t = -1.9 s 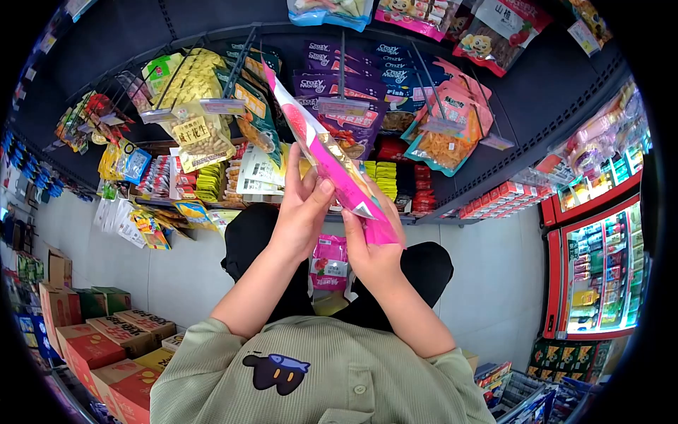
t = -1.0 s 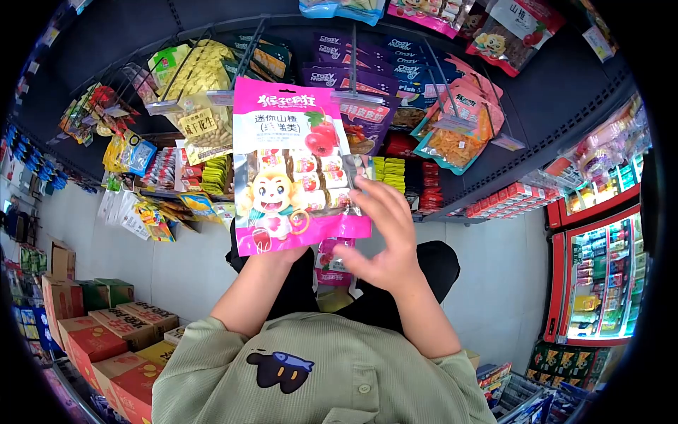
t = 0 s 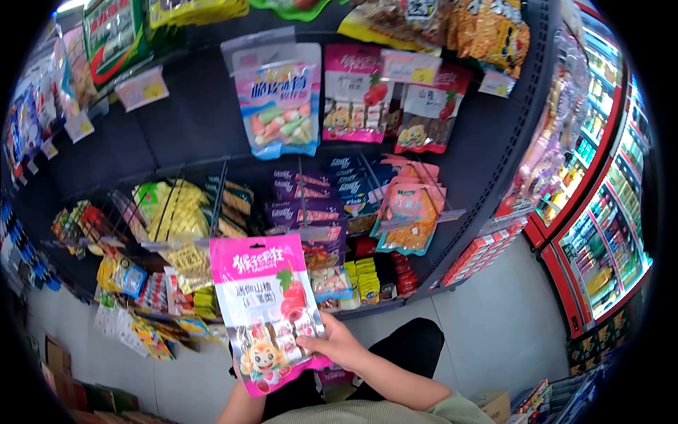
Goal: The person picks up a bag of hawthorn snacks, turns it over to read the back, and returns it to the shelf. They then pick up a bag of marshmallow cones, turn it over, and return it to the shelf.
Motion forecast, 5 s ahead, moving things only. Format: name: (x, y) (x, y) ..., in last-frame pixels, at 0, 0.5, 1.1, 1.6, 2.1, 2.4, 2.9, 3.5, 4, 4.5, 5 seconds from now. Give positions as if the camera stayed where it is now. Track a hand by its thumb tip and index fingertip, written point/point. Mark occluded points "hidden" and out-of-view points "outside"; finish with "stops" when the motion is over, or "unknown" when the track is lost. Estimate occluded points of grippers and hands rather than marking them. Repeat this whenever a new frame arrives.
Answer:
pink bag of mini hawthorn snacks: (267, 310) (315, 261) (388, 160) (400, 154) (388, 176) (389, 162) (394, 154) (393, 147) (391, 146) (376, 115) (366, 102)
left hand: (236, 325)/(266, 305) (295, 315)/(288, 290) (357, 204)/(354, 183) (362, 199)/(353, 164) (357, 218)/(348, 185) (358, 203)/(348, 172) (359, 200)/(348, 165) (365, 182)/(352, 151) (366, 176)/(351, 146) (352, 129)/(335, 111) (346, 131)/(328, 112)
right hand: (299, 336)/(298, 316) (348, 300)/(353, 275) (412, 204)/(420, 181) (426, 206)/(435, 182) (415, 219)/(422, 197) (418, 206)/(425, 183) (425, 203)/(433, 177) unknown

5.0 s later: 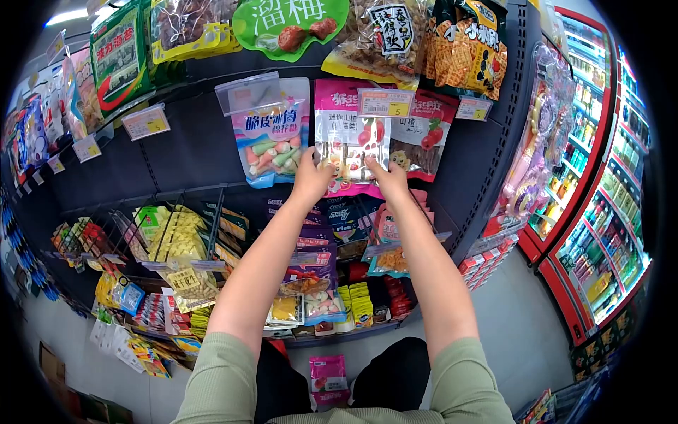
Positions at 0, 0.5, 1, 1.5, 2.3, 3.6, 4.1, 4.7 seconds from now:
pink bag of mini hawthorn snacks: (328, 381) (328, 381) (328, 381) (328, 381) (328, 373) (333, 363) (329, 354) (305, 401)
left hand: (333, 164)/(317, 146) (299, 210)/(299, 196) (263, 369)/(264, 360) (272, 382)/(280, 369) (280, 387)/(276, 377) (277, 385)/(282, 373) (279, 386)/(276, 362) (297, 388)/(296, 377)
right hand: (368, 156)/(370, 161) (396, 204)/(393, 201) (363, 352)/(362, 352) (329, 355)/(332, 357) (340, 369)/(349, 369) (339, 361)/(339, 361) (362, 346)/(358, 347) (348, 375)/(330, 374)

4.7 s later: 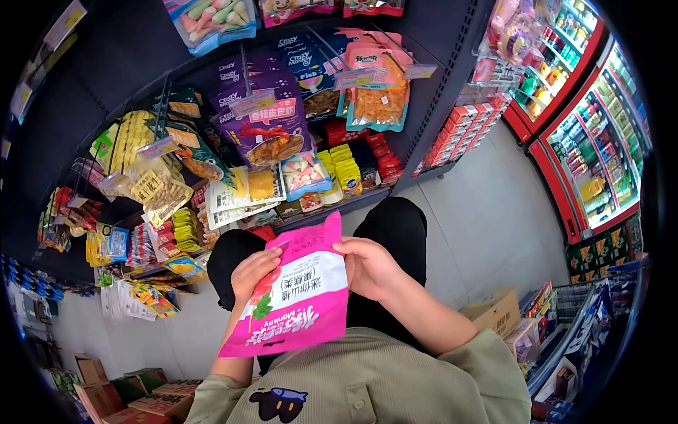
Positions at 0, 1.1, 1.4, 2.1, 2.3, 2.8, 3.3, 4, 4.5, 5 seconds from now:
pink bag of mini hawthorn snacks: (293, 288) (232, 180) (214, 161) (256, 112) (268, 107) (270, 111) (249, 120) (257, 120) (277, 118) (272, 120)
left hand: (280, 272)/(275, 256) (227, 217)/(230, 204) (211, 201)/(217, 188) (225, 158)/(239, 152) (235, 151)/(251, 145) (234, 152)/(250, 146) (216, 162)/(234, 155) (222, 161)/(240, 164) (239, 157)/(256, 151) (233, 158)/(252, 154)
right hand: (338, 240)/(315, 243) (281, 213)/(281, 198) (267, 196)/(266, 178) (301, 146)/(300, 133) (314, 138)/(311, 126) (330, 130)/(316, 128) (308, 135)/(297, 133) (318, 138)/(306, 135) (334, 136)/(321, 132) (327, 138)/(316, 134)

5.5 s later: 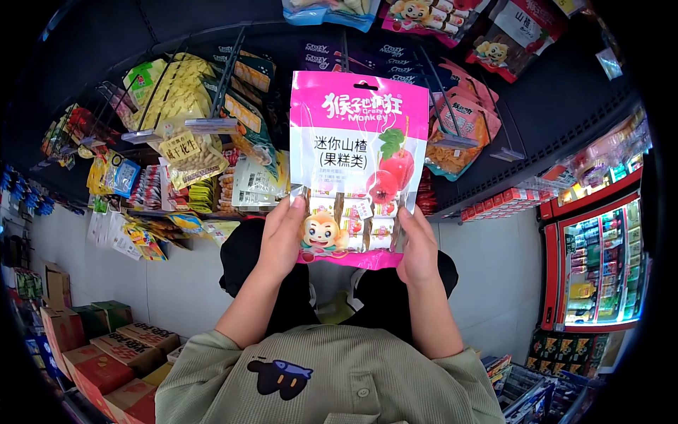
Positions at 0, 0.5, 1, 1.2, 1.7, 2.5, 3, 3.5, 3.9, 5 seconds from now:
pink bag of mini hawthorn snacks: (356, 170) (353, 169) (372, 171) (376, 173) (375, 172) (368, 126) (387, 123) (431, 140) (460, 144) (355, 134)
left hand: (299, 196)/(317, 188) (295, 195)/(313, 188) (315, 194)/(333, 192) (320, 196)/(337, 191) (319, 196)/(334, 194) (295, 158)/(320, 164) (310, 151)/(332, 155) (368, 158)/(380, 159) (401, 197)/(396, 158) (338, 220)/(347, 179)
right hand: (403, 208)/(390, 192) (397, 210)/(387, 194) (411, 212)/(401, 196) (415, 214)/(405, 198) (415, 214)/(402, 197) (426, 173)/(409, 154) (420, 194)/(417, 159) (448, 206)/(450, 175) (464, 208)/(470, 179) (353, 271)/(379, 211)

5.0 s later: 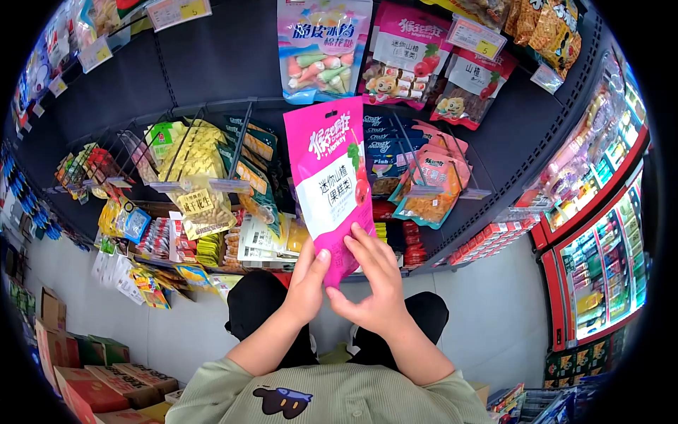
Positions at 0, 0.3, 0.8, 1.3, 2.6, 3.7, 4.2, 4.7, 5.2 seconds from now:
pink bag of mini hawthorn snacks: (333, 189) (333, 196) (344, 201) (355, 207) (338, 207) (351, 209) (337, 209) (337, 207) (351, 208)
left hand: (324, 247)/(331, 222) (308, 240)/(328, 225) stops
right hand: (337, 286)/(351, 238) (351, 280)/(354, 246) (407, 255)/(418, 228) (413, 248)/(402, 236) (393, 245)/(381, 234) (404, 249)/(390, 238) (391, 245)/(379, 234) (390, 244)/(378, 234) (402, 247)/(390, 234)

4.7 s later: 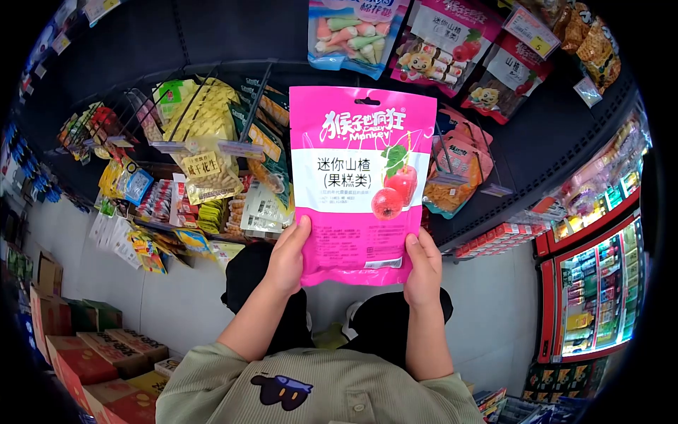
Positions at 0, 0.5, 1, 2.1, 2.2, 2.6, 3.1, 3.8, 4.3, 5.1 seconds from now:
pink bag of mini hawthorn snacks: (359, 184) (374, 188) (384, 193) (356, 188) (356, 187) (362, 189) (373, 194) (361, 191) (357, 190) (366, 196)
left hand: (301, 213)/(327, 205) (315, 213)/(343, 207) (329, 214)/(353, 208) (299, 212)/(326, 206) (299, 212)/(325, 206) unknown
right hand: (412, 233)/(399, 220) (423, 237)/(411, 221) (430, 241)/(419, 225) unknown

